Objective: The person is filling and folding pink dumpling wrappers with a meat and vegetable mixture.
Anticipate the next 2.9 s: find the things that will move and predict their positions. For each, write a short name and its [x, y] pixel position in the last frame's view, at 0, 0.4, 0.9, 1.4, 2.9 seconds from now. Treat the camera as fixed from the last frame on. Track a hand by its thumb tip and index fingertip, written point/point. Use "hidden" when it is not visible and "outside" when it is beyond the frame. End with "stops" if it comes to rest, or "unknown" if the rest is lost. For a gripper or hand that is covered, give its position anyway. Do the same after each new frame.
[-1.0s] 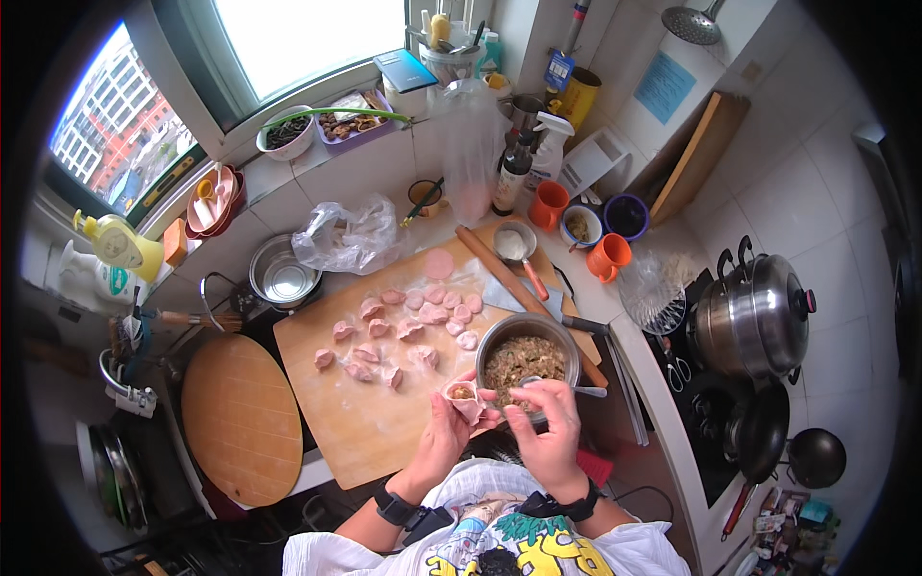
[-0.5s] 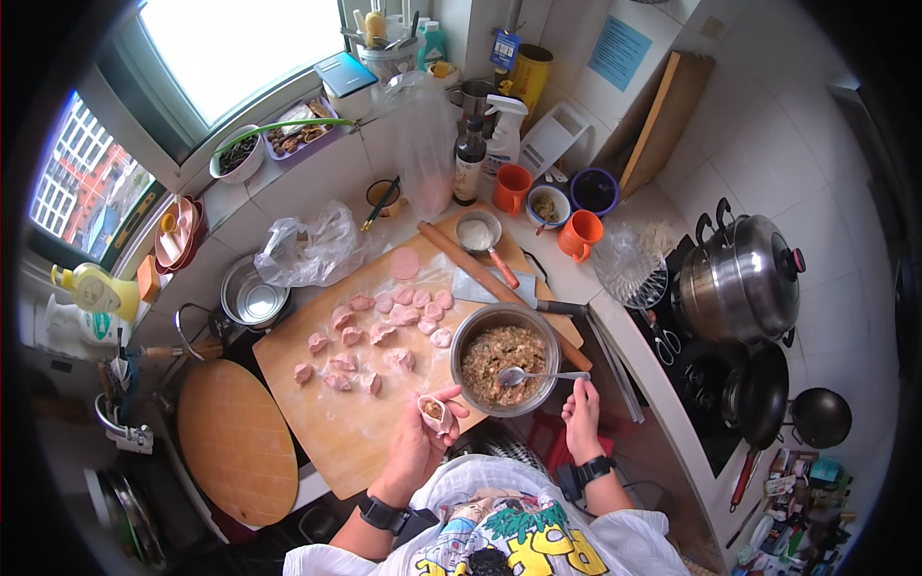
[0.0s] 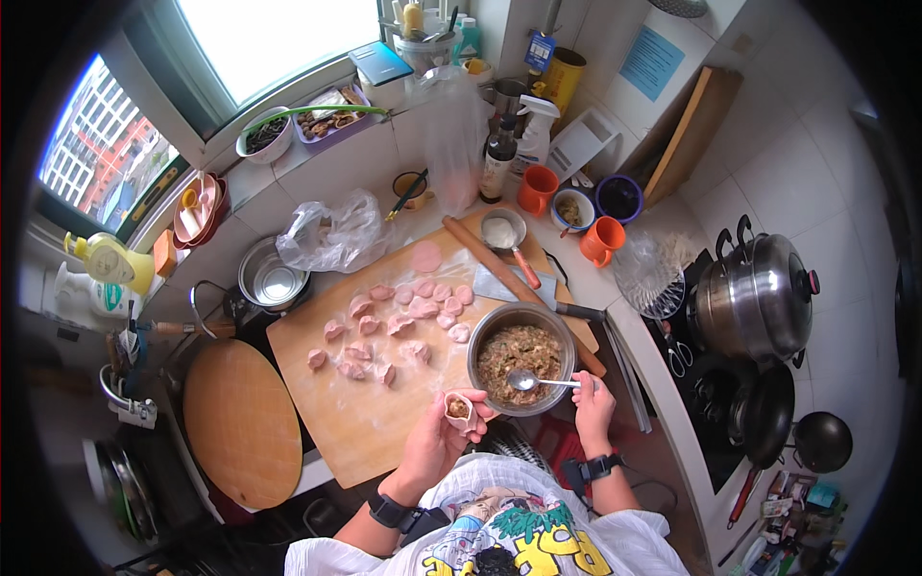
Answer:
metal spoon: [542, 382] [532, 411] [491, 426] [489, 428] [541, 372]
left hand: [435, 393]/[481, 394] [429, 387]/[477, 388] [425, 390]/[468, 390] [418, 391]/[466, 389] [427, 386]/[452, 386]
right hand: [586, 374]/[575, 377] [590, 464]/[591, 450] [536, 472]/[541, 463] [537, 474]/[542, 465] [557, 386]/[575, 365]

